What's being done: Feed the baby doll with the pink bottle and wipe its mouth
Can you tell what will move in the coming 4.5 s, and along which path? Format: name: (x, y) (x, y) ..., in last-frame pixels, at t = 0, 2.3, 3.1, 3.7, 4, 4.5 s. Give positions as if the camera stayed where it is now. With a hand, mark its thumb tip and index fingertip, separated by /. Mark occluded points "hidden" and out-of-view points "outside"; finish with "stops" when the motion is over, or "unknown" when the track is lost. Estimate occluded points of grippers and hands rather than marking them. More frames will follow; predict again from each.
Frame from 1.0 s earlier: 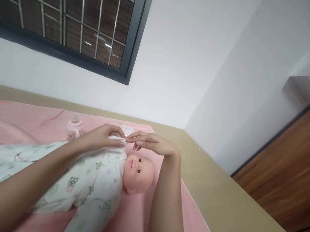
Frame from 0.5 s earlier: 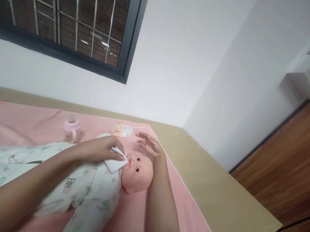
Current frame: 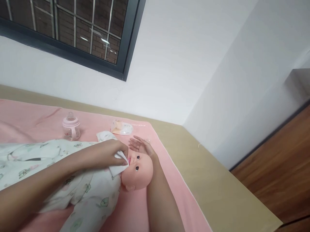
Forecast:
white folded wipe: (119, 165) (120, 160) (119, 159) (124, 155) (125, 153) (126, 159)
left hand: (125, 161)/(124, 164) (127, 156)/(128, 159) (122, 156)/(124, 160) (126, 152)/(126, 155) (127, 150)/(126, 153) (129, 156)/(130, 159)

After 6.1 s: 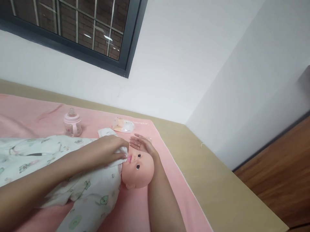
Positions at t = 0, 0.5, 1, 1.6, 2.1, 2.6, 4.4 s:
white folded wipe: (121, 156) (124, 153) (126, 158) (121, 148) (113, 139) (123, 133) (123, 133)
pink baby bottle: (72, 123) (72, 123) (72, 123) (72, 123) (72, 123) (72, 123) (84, 109)
clear bottle cap: (149, 137) (149, 137) (149, 137) hidden hidden hidden (152, 125)
left hand: (123, 155)/(123, 159) (126, 151)/(128, 154) (130, 154)/(131, 155) (127, 145)/(127, 144) (121, 129)/(120, 123) (89, 98)/(85, 99) (89, 110)/(82, 94)
right hand: (138, 137)/(135, 135) (138, 138)/(135, 135) (138, 137)/(135, 135) (140, 135)/(138, 131) (126, 138)/(119, 139) (134, 137)/(132, 135) (147, 127)/(152, 122)

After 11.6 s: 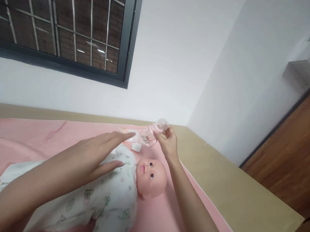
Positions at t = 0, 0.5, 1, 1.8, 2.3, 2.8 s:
pink baby bottle: (152, 133) (127, 144) (127, 145) hidden hidden (70, 140)
clear bottle cap: (163, 124) (140, 131) (145, 133) (158, 147) stops
left hand: (126, 162)/(133, 138) (129, 152)/(137, 124) (123, 151)/(132, 126) unknown
right hand: (155, 131)/(160, 124) (127, 150)/(137, 128) (128, 147)/(138, 130) (157, 149)/(160, 141) (156, 152)/(159, 142) (155, 149)/(160, 142)

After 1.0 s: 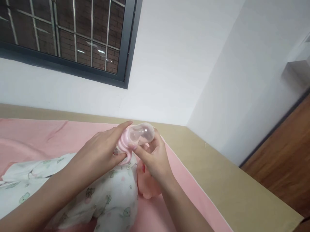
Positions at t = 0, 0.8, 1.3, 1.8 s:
pink baby bottle: (127, 144) hidden hidden (71, 140)
clear bottle cap: (145, 133) (158, 147) stops
right hand: (129, 146)/(138, 130) (157, 149)/(160, 141) (156, 152)/(160, 142) (155, 149)/(160, 142)

